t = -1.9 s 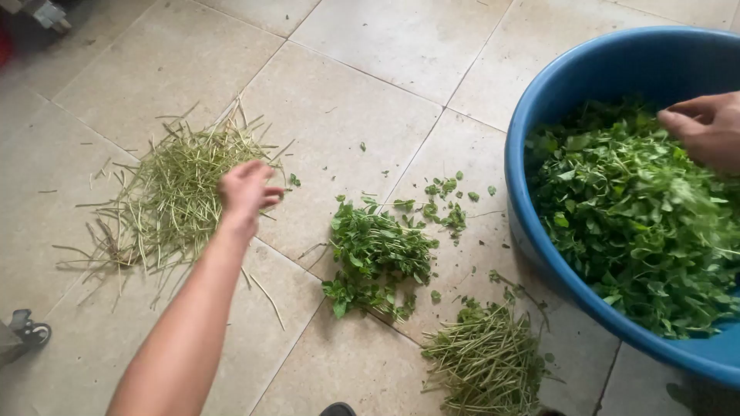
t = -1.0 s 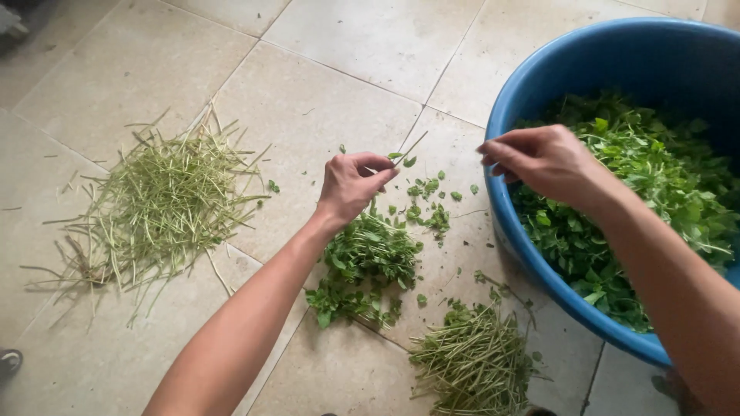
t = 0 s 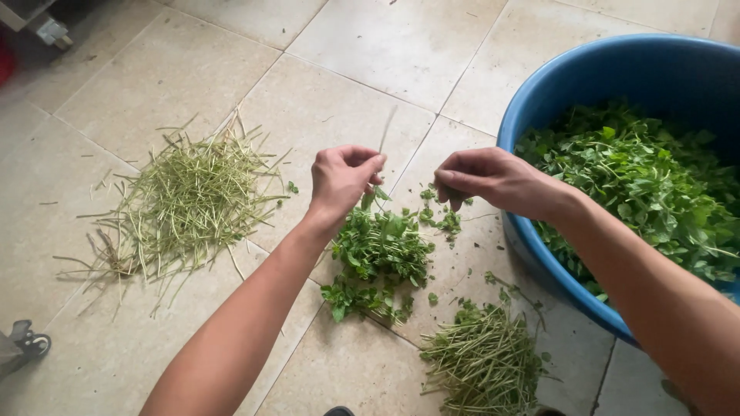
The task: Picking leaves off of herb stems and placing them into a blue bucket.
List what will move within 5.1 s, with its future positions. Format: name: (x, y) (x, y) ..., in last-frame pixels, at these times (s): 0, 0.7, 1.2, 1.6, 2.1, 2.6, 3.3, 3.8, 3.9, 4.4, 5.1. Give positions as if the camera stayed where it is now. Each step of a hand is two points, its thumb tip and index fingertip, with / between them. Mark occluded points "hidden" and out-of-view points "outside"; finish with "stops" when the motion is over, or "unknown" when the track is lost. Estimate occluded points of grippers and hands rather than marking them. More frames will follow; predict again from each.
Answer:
leafy herb sprig: (377, 162) (373, 142) (383, 151) (310, 154) hidden hidden hidden hidden hidden hidden hidden
leafy herb sprig: hidden hidden hidden hidden hidden (386, 196) (375, 178) (397, 171) (399, 179) (404, 185) (372, 169)
handful of herb leaves: hidden hidden (424, 182) (445, 186) (452, 186) (451, 196) hidden hidden hidden hidden (405, 205)
left hand: (383, 162)/(379, 158) (372, 133)/(368, 135) (394, 152)/(389, 150) (307, 147)/(305, 144) (375, 207)/(385, 208) (370, 197)/(379, 176) (362, 193)/(368, 179) (378, 191)/(378, 179) (385, 199)/(384, 186) (403, 198)/(408, 193) (373, 153)/(366, 154)
right hand: (443, 176)/(432, 188) (431, 173)/(427, 182) (413, 174)/(408, 170) (441, 157)/(439, 176) (440, 162)/(432, 174) (439, 178)/(430, 182) (420, 200)/(415, 187) (422, 155)/(415, 147) (419, 150)/(414, 157) (397, 182)/(400, 188) (396, 200)/(385, 208)

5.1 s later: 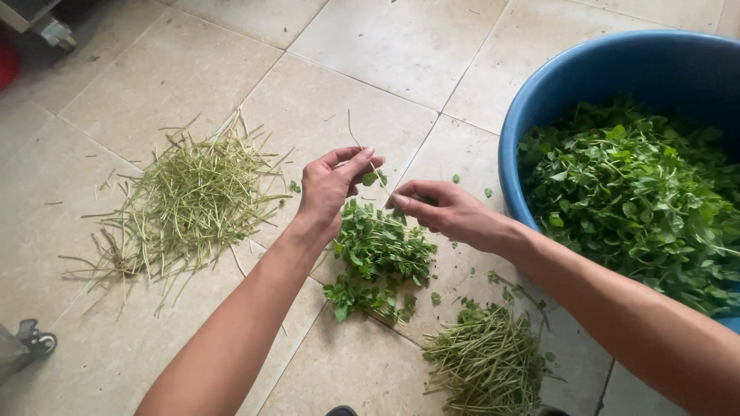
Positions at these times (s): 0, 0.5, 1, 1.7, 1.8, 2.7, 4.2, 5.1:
leafy herb sprig: (372, 168) (383, 171) (401, 178) hidden hidden hidden hidden hidden
leafy herb sprig: hidden hidden hidden hidden hidden (378, 190) (403, 196) (363, 159)
handful of herb leaves: (405, 205) (441, 170) (427, 178) (448, 191) (445, 191) (448, 193) (437, 188) (406, 216)
left hand: (373, 151)/(366, 152) (387, 168)/(379, 163) (401, 182)/(400, 174) (329, 194)/(328, 185) (366, 211)/(373, 209) (369, 211)/(371, 206) (402, 210)/(400, 199) (368, 154)/(357, 159)
right hand: (396, 199)/(385, 207) (416, 163)/(419, 182) (405, 181)/(404, 182) (435, 169)/(429, 176) (432, 171)/(426, 178) (425, 180)/(415, 186) (408, 195)/(410, 200) (395, 206)/(389, 219)

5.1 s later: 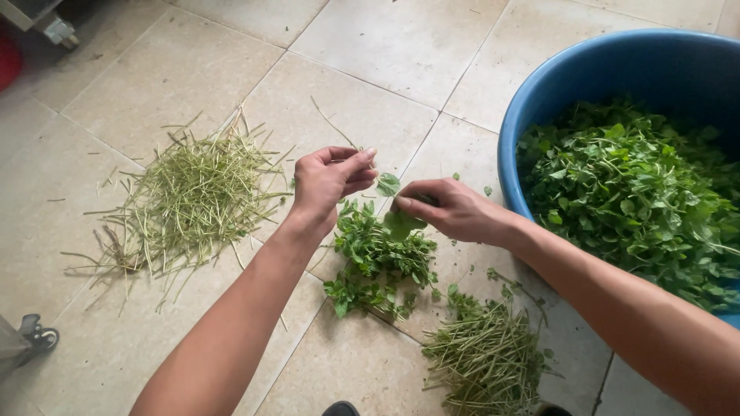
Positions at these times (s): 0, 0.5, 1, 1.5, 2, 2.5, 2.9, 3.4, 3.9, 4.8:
leafy herb sprig: (365, 156) (366, 153) (388, 166) (345, 145) hidden hidden hidden hidden hidden hidden
leafy herb sprig: hidden hidden hidden hidden hidden hidden hidden (401, 213) (377, 184) (387, 167)
handful of herb leaves: (408, 213) (437, 179) (420, 188) (427, 195) (422, 220) (419, 208) (414, 212) (431, 182) (432, 201) (427, 187)
left hand: (370, 151)/(360, 156) (377, 151)/(363, 158) (402, 165)/(392, 169) (383, 156)/(374, 156) (318, 179)/(316, 178) (381, 233)/(381, 230) (384, 240)/(385, 239) (404, 210)/(404, 202) (370, 162)/(365, 165) (388, 157)/(385, 160)
right hand: (397, 203)/(391, 215) (429, 157)/(429, 174) (401, 179)/(400, 185) (417, 175)/(413, 184) (405, 226)/(410, 230) (408, 218)/(412, 217) (396, 226)/(401, 224) (403, 191)/(406, 189) (412, 201)/(409, 211) (406, 183)/(402, 189)

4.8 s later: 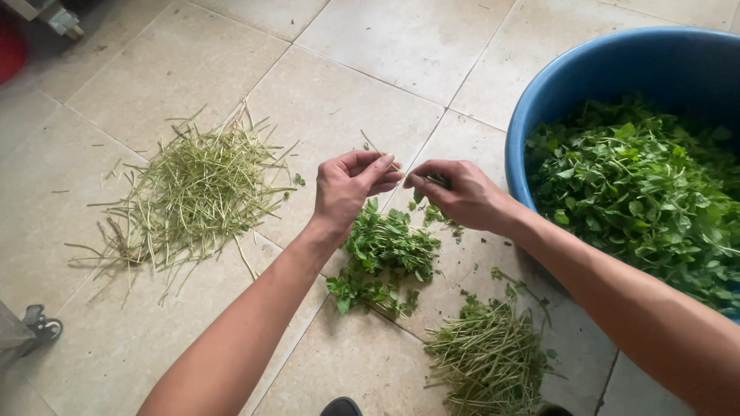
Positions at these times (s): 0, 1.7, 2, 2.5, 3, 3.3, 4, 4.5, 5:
leafy herb sprig: hidden hidden (400, 174) (415, 167) hidden hidden hidden hidden hidden
leafy herb sprig: hidden hidden hidden hidden hidden hidden (385, 177) (415, 193) (388, 183)
handful of herb leaves: (434, 185) hidden (498, 182) (448, 179) (478, 185) (488, 182) (493, 178) (450, 181) (462, 180)
left hand: (394, 154)/(391, 157) (421, 209)/(419, 211) (397, 163)/(394, 160) (412, 157)/(407, 157) (246, 159)/(232, 157) (389, 217)/(396, 215) (389, 168)/(392, 162) (416, 186)/(419, 180) (393, 174)/(396, 174)
right hand: (412, 181)/(408, 186) (655, 223)/(650, 273) (469, 167)/(454, 176) (422, 175)/(418, 185) (469, 156)/(462, 168) (479, 151)/(474, 167) (476, 149)/(472, 158) (421, 163)/(416, 169) (433, 174)/(437, 192)

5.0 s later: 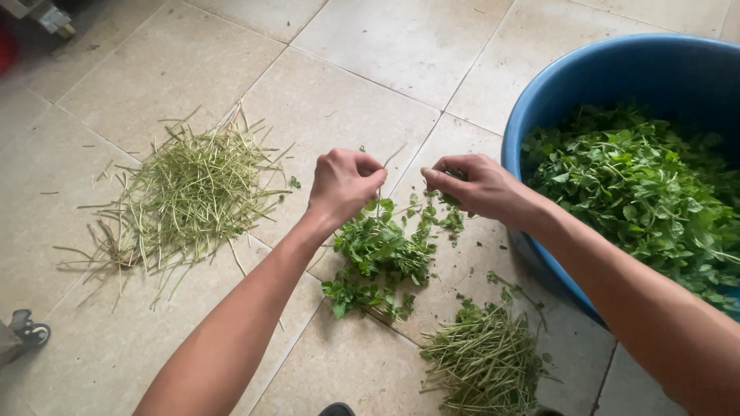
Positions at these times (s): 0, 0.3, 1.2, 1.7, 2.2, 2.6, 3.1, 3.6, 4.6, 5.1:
leafy herb sprig: (379, 185) (399, 184) (402, 172) (395, 155) (341, 165) hidden hidden hidden hidden hidden
leafy herb sprig: hidden hidden hidden hidden hidden hidden (408, 207) (421, 195) (418, 181) (420, 183)
handful of herb leaves: (453, 183) (432, 192) (437, 182) (437, 190) (453, 197) (478, 180) (491, 181) (464, 166) (448, 196) (461, 184)
left hand: (385, 176)/(387, 176) (398, 170)/(389, 165) (403, 162)/(392, 157) (392, 142)/(385, 142) (337, 151)/(328, 148) (373, 193)/(371, 189) (404, 204)/(404, 200) (422, 186)/(423, 175) (415, 165)/(407, 159) (415, 164)/(405, 161)
right hand: (424, 177)/(428, 194) (404, 191)/(403, 198) (406, 178)/(409, 187) (411, 180)/(410, 192) (442, 165)/(434, 177) (477, 146)/(472, 160) (466, 150)/(464, 161) (431, 159)/(434, 152) (429, 189)/(418, 193) (438, 161)/(438, 186)

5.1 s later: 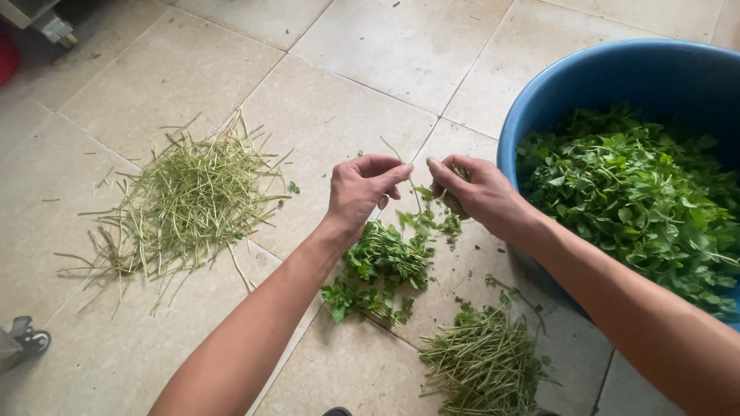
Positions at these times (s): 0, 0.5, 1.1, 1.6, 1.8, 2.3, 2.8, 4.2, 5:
leafy herb sprig: hidden hidden hidden hidden hidden (415, 218) (408, 188) (344, 171) hidden
handful of herb leaves: (454, 188) (444, 188) (445, 195) (465, 199) (466, 196) (480, 198) (440, 197) (445, 213) (473, 209)
left hand: (409, 169)/(399, 165) (409, 168)/(400, 163) (412, 165)/(404, 166) (272, 167)/(252, 166) (391, 213)/(388, 206) (407, 214)/(410, 203) (403, 177)/(401, 172) (338, 161)/(337, 159) (364, 224)/(371, 226)
right hand: (431, 165)/(432, 191) (423, 185)/(420, 190) (427, 186)/(422, 193) (458, 167)/(451, 177) (456, 166)/(450, 174) (455, 168)/(450, 175) (410, 188)/(409, 188) (442, 180)/(434, 191) (448, 178)/(441, 190)

